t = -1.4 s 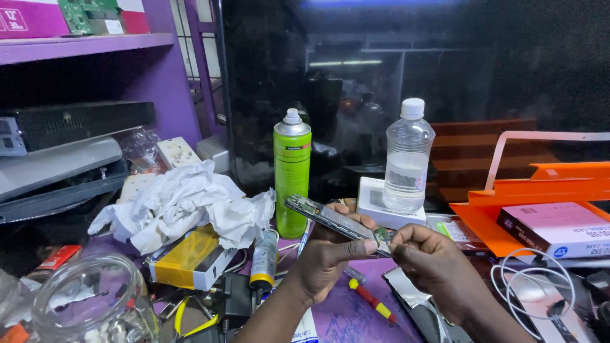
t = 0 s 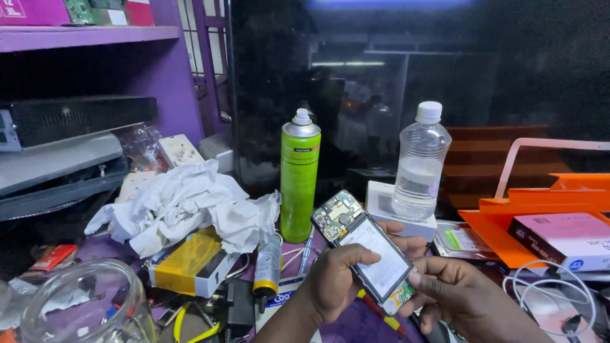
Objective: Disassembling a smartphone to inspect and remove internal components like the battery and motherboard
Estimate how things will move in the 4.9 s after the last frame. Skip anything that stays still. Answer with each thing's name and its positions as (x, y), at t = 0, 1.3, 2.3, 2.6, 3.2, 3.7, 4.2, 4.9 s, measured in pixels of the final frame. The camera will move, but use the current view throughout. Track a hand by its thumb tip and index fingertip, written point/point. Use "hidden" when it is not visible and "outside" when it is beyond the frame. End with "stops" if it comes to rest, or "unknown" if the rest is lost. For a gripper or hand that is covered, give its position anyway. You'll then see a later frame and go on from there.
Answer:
opened smartphone: (367, 252) (405, 258) (411, 265) (369, 224) (355, 215) (357, 216) (359, 218) (361, 221)
small white tissue scrap: hidden hidden (466, 312) (466, 312) (466, 312) (466, 312) (476, 314) outside
left hand: (377, 256)/(405, 229) (418, 316)/(426, 267) (417, 325)/(427, 285) (398, 280)/(405, 248) (378, 267)/(377, 224) (380, 271)/(374, 225) (380, 271)/(369, 228) (385, 277)/(377, 232)
right hand: (408, 279)/(394, 281) (416, 239)/(402, 229) (417, 209)/(400, 197) (444, 284)/(438, 281) (472, 339)/(444, 294) (487, 319)/(469, 290) (491, 326)/(471, 284) (600, 274)/(599, 244)

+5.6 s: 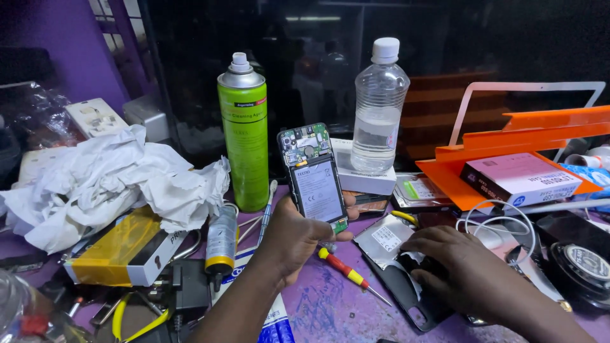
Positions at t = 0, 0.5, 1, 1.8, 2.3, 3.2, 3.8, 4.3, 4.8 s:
opened smartphone: (314, 180) (315, 182) (343, 205) (343, 202) (343, 202) (357, 219) (363, 220) (347, 197) (319, 182)
black plastic motherboard cover: (421, 267) (421, 267) (421, 267) (421, 267) (407, 281) (403, 159) (386, 160) (409, 147) (383, 253)
small white tissue scrap: (479, 213) (427, 225) (391, 245) (401, 222) (427, 283) (426, 159) (414, 168) (444, 146) (372, 268)
left hand: (335, 236)/(335, 196) (338, 236)/(341, 194) (351, 264)/(369, 212) (360, 257)/(370, 216) (359, 259)/(366, 212) (363, 274)/(381, 211) (379, 264)/(379, 226) (357, 259)/(369, 209) (336, 234)/(346, 195)
right hand: (412, 272)/(398, 251) (434, 236)/(418, 222) (403, 260)/(363, 222) (399, 236)/(381, 223) (416, 286)/(394, 278) (407, 185)/(401, 169) (401, 183)/(391, 168) (426, 168)/(418, 152) (368, 282)/(362, 277)

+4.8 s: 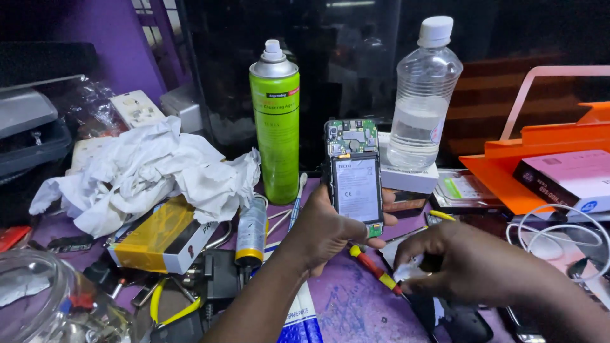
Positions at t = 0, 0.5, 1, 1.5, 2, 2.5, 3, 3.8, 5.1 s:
opened smartphone: (355, 178) (354, 179) (354, 180) (355, 179) (371, 193) (399, 212) (400, 219) (410, 227) (401, 216)
black plastic motherboard cover: (431, 262) hidden hidden hidden hidden hidden hidden hidden (466, 178)
small white tissue scrap: (409, 271) (390, 283) hidden hidden hidden hidden hidden hidden hidden
left hand: (373, 235)/(383, 193) (370, 237)/(381, 190) (372, 237)/(378, 190) (372, 236)/(382, 192) (383, 256)/(386, 209) (427, 257)/(419, 212) (426, 263)/(421, 208) (429, 277)/(428, 220) (421, 271)/(432, 239)
right hand: (405, 286)/(397, 280) (372, 273)/(424, 285) (412, 245)/(414, 241) (388, 326)/(385, 329) (406, 263)/(408, 269) (408, 182)/(411, 187) (409, 188)/(416, 190) (423, 190)/(418, 168) (476, 144)/(455, 163)

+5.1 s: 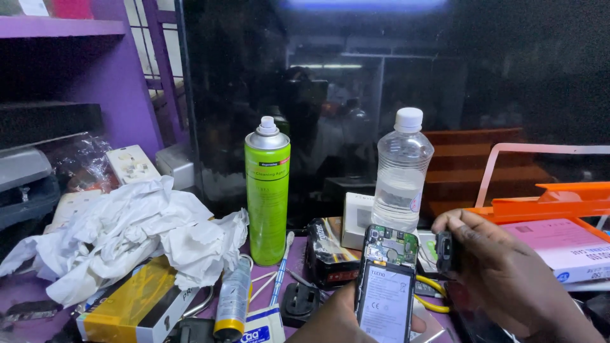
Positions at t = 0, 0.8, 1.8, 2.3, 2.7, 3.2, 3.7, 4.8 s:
opened smartphone: (386, 288) (377, 293) (376, 303) (373, 304) (372, 306) (370, 308) (366, 312) (369, 318)
black plastic motherboard cover: (445, 252) (380, 245) (382, 254) (380, 256) (378, 257) (376, 258) (369, 264) (376, 274)
left hand: outside/(418, 311) (392, 297)/(400, 288) (359, 266)/(407, 292) (355, 268)/(400, 293) (351, 268)/(373, 298) (345, 267)/(365, 280) (344, 275)/(333, 307) (353, 269)/(372, 305)
right hand: (453, 216)/(435, 233) (405, 252)/(400, 229) (409, 254)/(400, 239) (409, 255)/(397, 242) (408, 257)/(397, 244) (405, 258)/(395, 245) (397, 262)/(388, 251) (392, 263)/(389, 279)

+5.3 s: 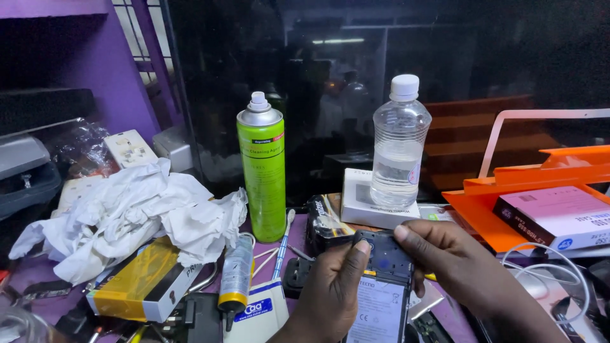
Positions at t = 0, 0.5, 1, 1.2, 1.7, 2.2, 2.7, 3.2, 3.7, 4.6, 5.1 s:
opened smartphone: (379, 295) (367, 291) (365, 293) (367, 282) (353, 265) (345, 259) (347, 260) (349, 259) (342, 251) (331, 242) (341, 250)
black plastic motherboard cover: (382, 253) (370, 241) (369, 239) (374, 230) (353, 217) (342, 213) (340, 213) (340, 211) (323, 202) (317, 196) (329, 202)
metal battery shield plate with label: (424, 300) (424, 300) (424, 300) (424, 300) (424, 300) (408, 309) (433, 260) (393, 250) (365, 224) (381, 244) (402, 255)
left hand: (365, 242)/(383, 273) (347, 230)/(364, 263) (345, 228)/(366, 254) (366, 243)/(378, 255) (348, 231)/(354, 226) (339, 227)/(344, 223) (330, 216)/(349, 219) (327, 217)/(338, 221) (328, 214)/(343, 209) (345, 228)/(336, 209) (355, 239)/(352, 216)
right hand: (397, 233)/(399, 269) (391, 228)/(408, 271) (384, 239)/(397, 271) (389, 229)/(402, 261) (416, 294)/(408, 280) (422, 294)/(386, 270) (465, 276)/(422, 225) (423, 262)/(389, 216) (394, 260)/(388, 204) (375, 246)/(363, 246) (378, 247)/(362, 232)

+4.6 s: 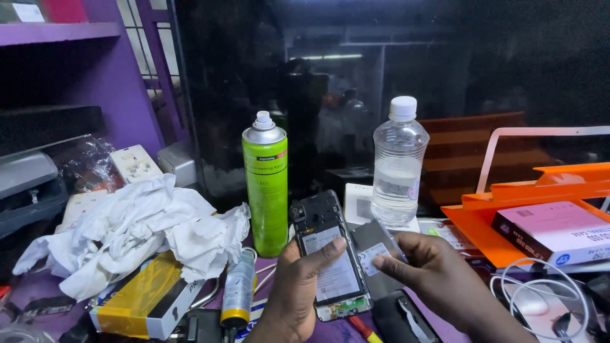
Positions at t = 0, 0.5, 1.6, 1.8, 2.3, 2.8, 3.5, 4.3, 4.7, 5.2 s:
opened smartphone: (331, 256) (340, 264) (344, 271) (354, 278) (369, 287) (365, 288) (362, 286) (364, 284) (366, 284) (349, 274)
black plastic motherboard cover: (316, 211) (329, 217) (335, 224) (347, 229) (358, 235) (356, 233) (353, 232) (353, 234) (354, 233) (337, 227)
metal battery shield plate with label: (379, 259) (395, 270) (387, 260) (377, 274) (370, 288) (367, 288) (363, 290) (367, 296) (366, 296) (343, 283)
left hand: (344, 242)/(336, 224) (355, 253)/(351, 230) (329, 229)/(350, 228) (333, 231)/(356, 232) (374, 274)/(374, 257) (356, 257)/(368, 247) (349, 251)/(365, 245) (359, 271)/(366, 256) (361, 260)/(367, 245) (349, 244)/(351, 238)
right hand: (374, 260)/(362, 260) (377, 262)/(361, 246) (400, 242)/(397, 222) (394, 249)/(380, 230) (378, 259)/(367, 235) (378, 254)/(382, 245) (381, 253)/(378, 245) (379, 259)/(377, 250) (382, 252)/(379, 248) (352, 319)/(346, 238)

